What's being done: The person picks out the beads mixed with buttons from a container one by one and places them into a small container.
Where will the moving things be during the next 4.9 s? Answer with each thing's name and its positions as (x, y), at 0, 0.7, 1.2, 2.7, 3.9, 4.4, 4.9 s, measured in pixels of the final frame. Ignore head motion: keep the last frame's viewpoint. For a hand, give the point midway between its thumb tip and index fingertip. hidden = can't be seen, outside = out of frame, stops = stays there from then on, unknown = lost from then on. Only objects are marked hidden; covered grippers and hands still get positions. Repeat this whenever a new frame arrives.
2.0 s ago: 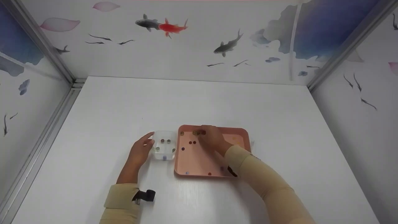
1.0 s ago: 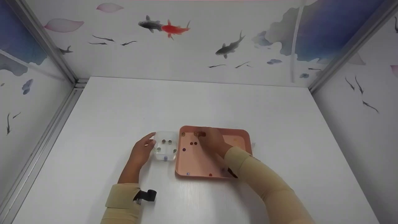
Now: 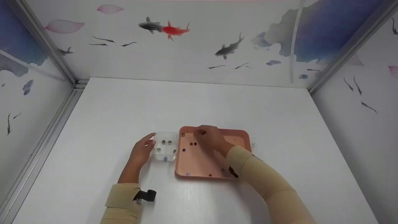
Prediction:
clear glass bead: (196, 134) (196, 131) (196, 127) (193, 121) (184, 123) (178, 127) (175, 130)
right hand: (199, 134) (200, 129) (199, 127) (196, 120) (189, 122) (182, 125) (178, 128)

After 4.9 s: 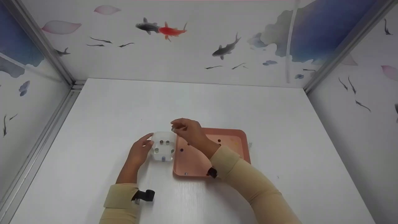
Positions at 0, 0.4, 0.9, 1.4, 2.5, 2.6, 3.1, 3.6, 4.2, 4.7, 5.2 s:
clear glass bead: (172, 129) (168, 132) (166, 135) (165, 138) (164, 144) hidden hidden hidden hidden hidden hidden
right hand: (176, 128) (171, 130) (169, 133) (167, 137) (165, 142) (165, 142) (164, 140) (165, 138) (169, 136) (176, 132) (182, 128)

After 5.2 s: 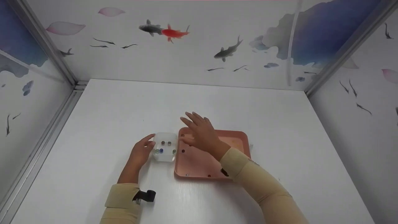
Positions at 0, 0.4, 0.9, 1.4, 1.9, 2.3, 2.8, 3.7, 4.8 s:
right hand: (184, 129) (187, 127) (191, 125) (193, 125) (197, 125) (198, 124) (198, 126) (196, 131) (196, 136)

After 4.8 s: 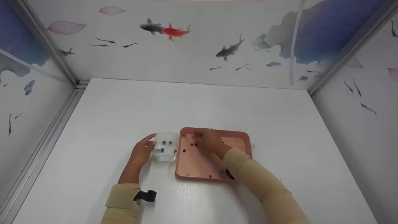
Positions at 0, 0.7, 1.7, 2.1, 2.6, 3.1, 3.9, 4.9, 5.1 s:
greenish glass bead: (196, 136) (196, 136) (196, 136) (196, 136) (196, 136) (196, 134) (200, 125) (199, 118) (198, 118)
right hand: (197, 136) (197, 136) (196, 133) (194, 133) (195, 132) (197, 132) (202, 123) (203, 116) (202, 116)

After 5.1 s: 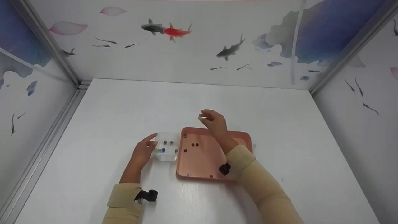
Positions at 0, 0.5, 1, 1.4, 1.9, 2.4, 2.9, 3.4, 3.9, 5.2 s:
greenish glass bead: (199, 118) (197, 118) (193, 120) (189, 122) (184, 126) (180, 130) (175, 134) (173, 137) (172, 140) (169, 145)
right hand: (203, 116) (201, 116) (197, 118) (193, 120) (188, 124) (183, 128) (178, 132) (175, 135) (174, 138) (171, 146)

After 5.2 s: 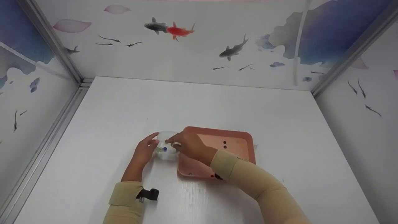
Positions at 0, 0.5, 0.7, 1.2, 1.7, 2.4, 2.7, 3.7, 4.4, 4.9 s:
right hand: (173, 145) (173, 145) (173, 145) (173, 140) (174, 137) (176, 133) (178, 131) (188, 125) (193, 123) (194, 123)

